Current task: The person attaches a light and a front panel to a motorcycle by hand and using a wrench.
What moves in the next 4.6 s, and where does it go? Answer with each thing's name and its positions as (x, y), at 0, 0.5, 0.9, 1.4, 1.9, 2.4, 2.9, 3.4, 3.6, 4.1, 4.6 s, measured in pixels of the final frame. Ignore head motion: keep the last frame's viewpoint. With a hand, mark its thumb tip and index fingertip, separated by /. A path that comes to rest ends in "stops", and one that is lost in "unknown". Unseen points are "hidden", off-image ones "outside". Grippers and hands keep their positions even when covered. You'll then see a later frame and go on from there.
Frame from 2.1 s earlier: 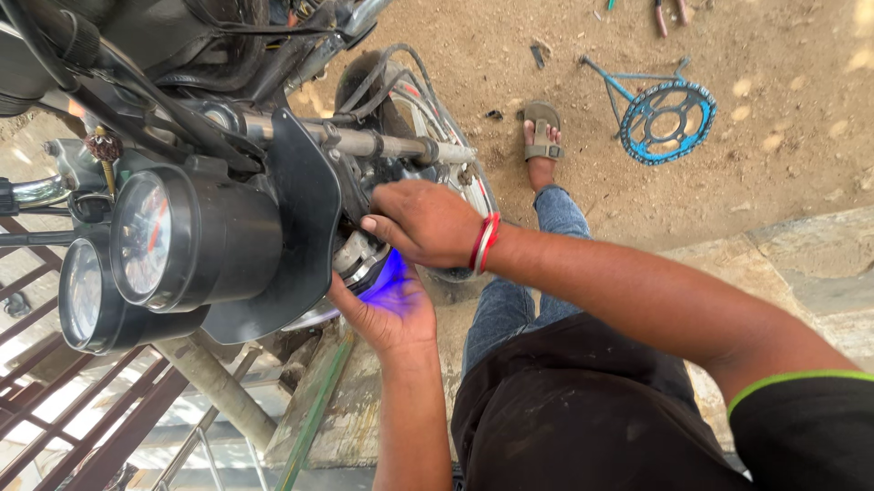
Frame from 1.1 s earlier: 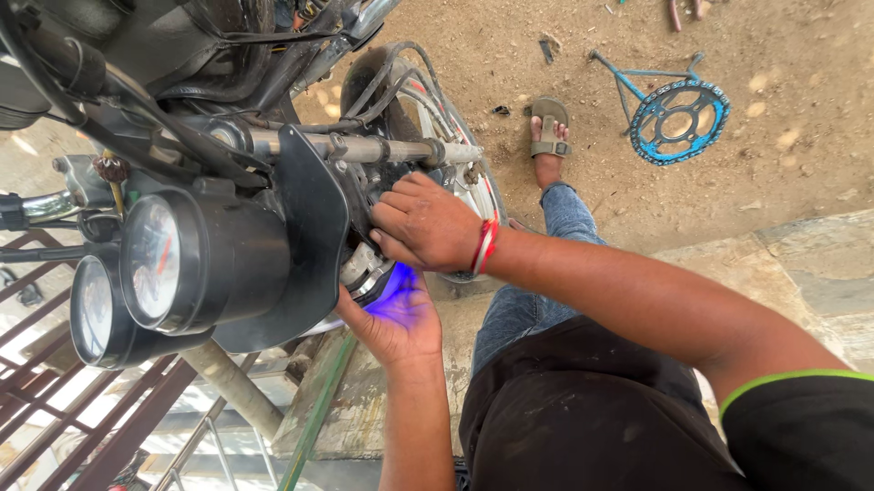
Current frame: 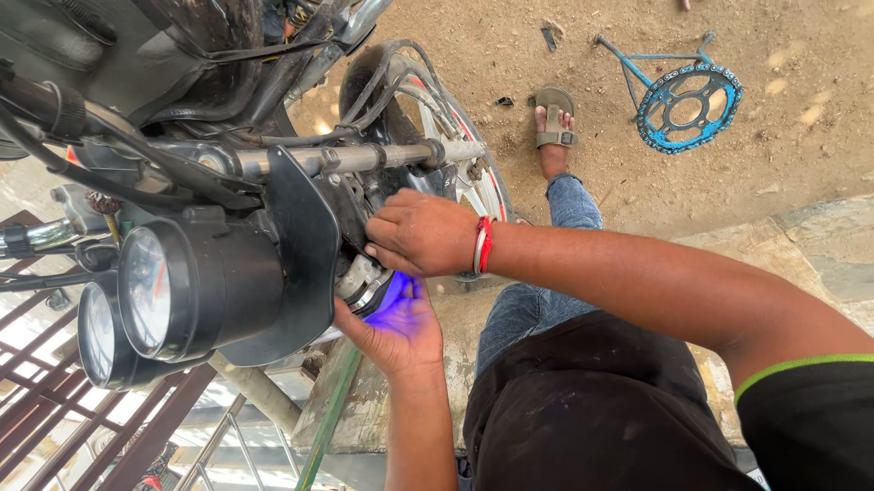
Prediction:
blue LED headlight: (365, 288) (365, 288) (349, 301) (345, 298) (357, 302) stops
small metal bolt with washer: hidden hidden hidden hidden hidden (573, 489) (549, 477) outside outside (394, 483) (303, 441)
left hand: (329, 299)/(348, 257) (329, 305)/(347, 256) (264, 346)/(276, 296) (285, 312)/(284, 264) (363, 309)/(356, 276) (381, 368)/(372, 338) (410, 397)/(407, 365) outside outside outside (281, 461)/(291, 451)
right hand: (372, 257)/(387, 240) (378, 236)/(391, 230) (654, 216)/(665, 215) (559, 411)/(563, 403) (571, 484)/(572, 481) (571, 485)/(579, 489) (550, 475)/(557, 475) (523, 488)/(522, 477) outside/(492, 490) (408, 473)/(407, 455) (322, 436)/(324, 419)

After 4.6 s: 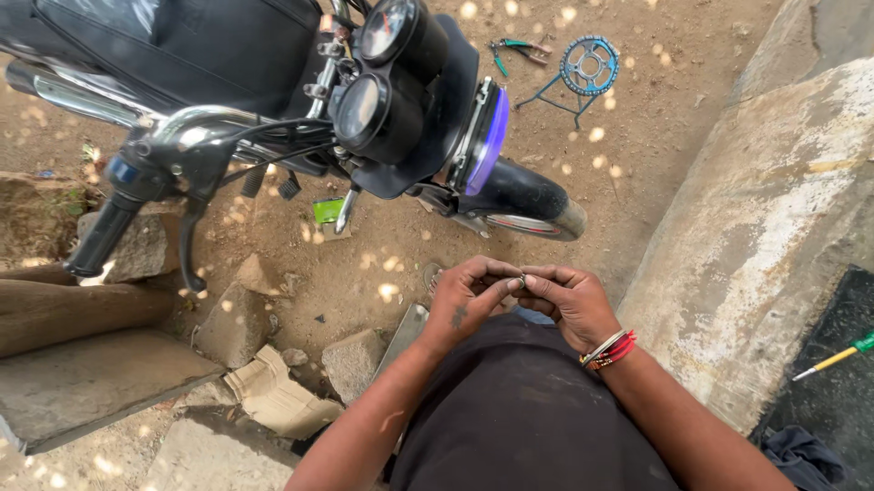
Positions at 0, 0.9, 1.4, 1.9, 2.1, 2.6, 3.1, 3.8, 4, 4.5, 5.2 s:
blue LED headlight: (482, 140) (482, 140) (475, 134) (471, 134) (472, 132) (482, 134) (487, 108) (484, 124) (479, 122) (466, 128) (485, 125)
small metal bolt with washer: (520, 281) (497, 255) (440, 305) (493, 317) (489, 309) (460, 277) hidden hidden hidden hidden hidden
left hand: (513, 285)/(515, 274) (496, 248)/(488, 252) (452, 152)/(449, 136) (445, 115)/(446, 112) (443, 119)/(445, 121) (462, 116)/(463, 117) (416, 194)/(425, 197) (433, 190)/(420, 203) (433, 176)/(431, 193) (410, 156)/(422, 162) (426, 169)/(429, 177)
right hand: (535, 280)/(525, 273) (498, 265)/(496, 247) (448, 313)/(442, 300) (498, 325)/(492, 313) (495, 315)/(486, 304) (456, 278)/(451, 268) (458, 130)/(453, 121) (452, 160)/(447, 152) (452, 150)/(445, 140) (421, 159)/(412, 143) (439, 159)/(451, 136)

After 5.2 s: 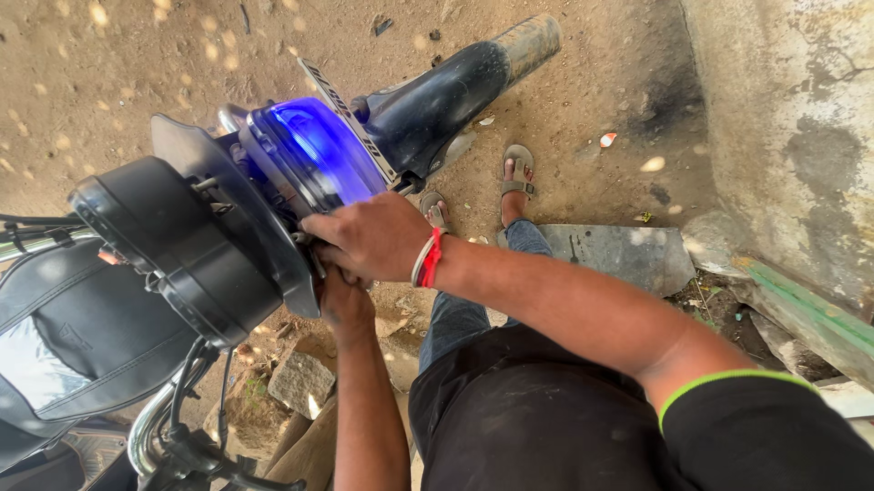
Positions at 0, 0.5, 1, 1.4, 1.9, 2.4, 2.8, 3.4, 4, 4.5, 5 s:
blue LED headlight: (318, 157) (325, 167) (326, 162) (305, 134) (297, 129) (299, 131) (299, 131) (303, 131) (302, 129) (305, 129) (309, 130)
small metal bolt with washer: hidden hidden hidden hidden (350, 240) (344, 232) (347, 236) (353, 220) (357, 228) stops
left hand: (331, 247)/(342, 249) (406, 301)/(405, 279) (362, 252)/(386, 184) (321, 243)/(381, 210) (321, 250)/(373, 217) (327, 254)/(374, 219) (327, 257)/(375, 223) stops
right hand: (316, 251)/(301, 218) (453, 225)/(445, 215) (423, 276)/(422, 265) (366, 257)/(361, 245) (355, 251)/(348, 239) (350, 244)/(346, 228) (346, 248)/(352, 228) (356, 230)/(353, 212) (358, 240)/(354, 226) stops

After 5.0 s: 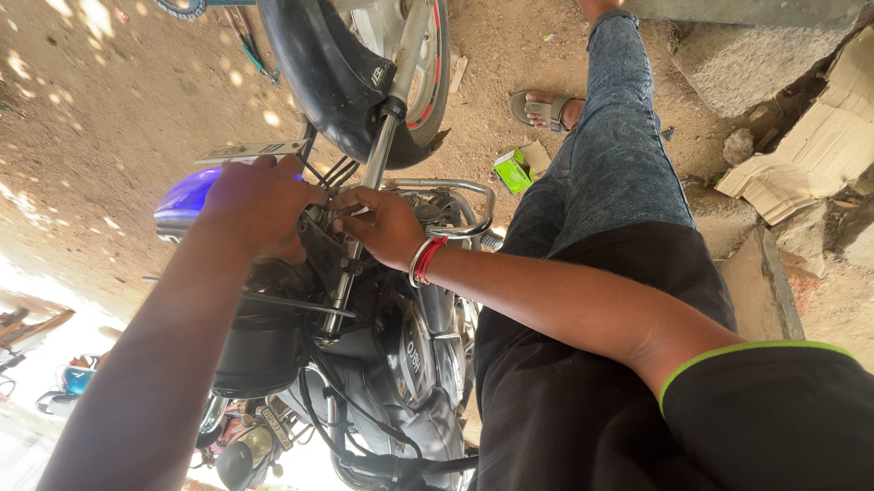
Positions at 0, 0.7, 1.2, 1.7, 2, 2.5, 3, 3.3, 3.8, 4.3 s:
blue LED headlight: (198, 202) (198, 198) (193, 199) (190, 200) (194, 207) (198, 210) (210, 203) (225, 184) (251, 139) (249, 141)
small metal bolt with washer: (332, 215) (323, 225) (315, 230) (303, 224) hidden hidden hidden hidden hidden hidden
left hand: (296, 265)/(322, 203) (293, 266)/(310, 217) (294, 263)/(314, 204) (292, 262)/(317, 203) (293, 262)/(306, 189) (311, 240)/(293, 177) (308, 221)/(299, 181) (324, 192)/(314, 158) (346, 133)/(337, 112) (347, 146)/(336, 124)
right hand: (338, 226)/(333, 210) (331, 233)/(327, 218) (323, 238)/(317, 220) (311, 234)/(310, 222) (314, 226)/(317, 220) (319, 218)/(323, 213) (318, 213)/(328, 213) (350, 201)/(349, 198) (335, 168)/(347, 183) (330, 165)/(345, 184)

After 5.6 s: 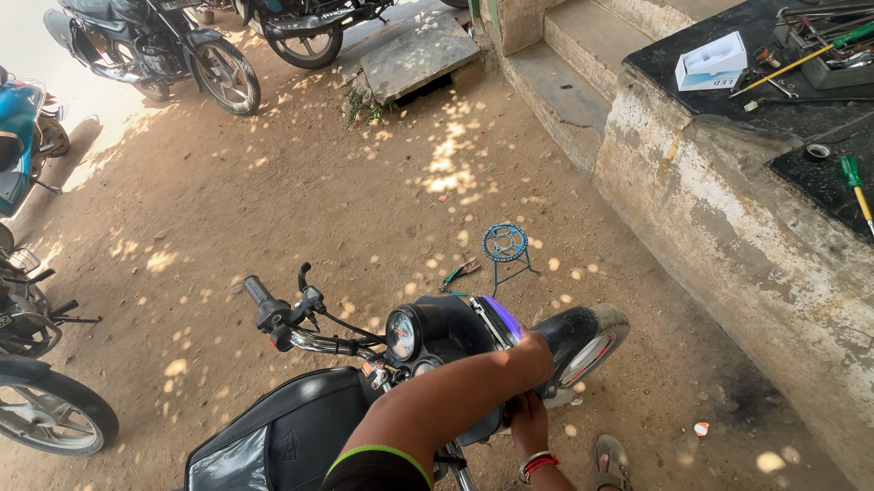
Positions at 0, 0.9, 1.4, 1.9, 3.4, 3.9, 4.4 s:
blue LED headlight: (500, 321) (495, 322) (497, 322) (498, 325) (485, 334) hidden hidden
right hand: (525, 389)/(510, 391) (521, 393)/(511, 396) (523, 394)/(514, 398) (522, 400)/(513, 404) (778, 234)/(777, 242) (851, 151)/(861, 149) (795, 112)/(815, 112)

